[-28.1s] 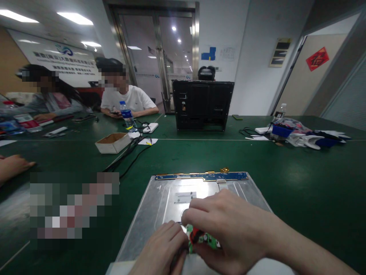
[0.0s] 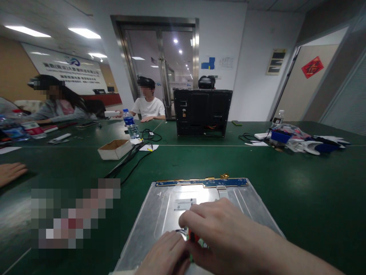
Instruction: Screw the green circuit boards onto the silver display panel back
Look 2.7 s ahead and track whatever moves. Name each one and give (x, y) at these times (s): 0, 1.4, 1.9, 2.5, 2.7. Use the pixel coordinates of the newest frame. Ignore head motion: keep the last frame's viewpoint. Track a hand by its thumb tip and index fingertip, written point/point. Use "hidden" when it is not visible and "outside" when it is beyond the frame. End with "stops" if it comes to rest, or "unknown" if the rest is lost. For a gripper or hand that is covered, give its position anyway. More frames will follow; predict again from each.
left hand: (186, 260)/(192, 254) (188, 260)/(191, 261) (188, 263)/(192, 262) (189, 262)/(196, 259) (190, 262)/(196, 257)

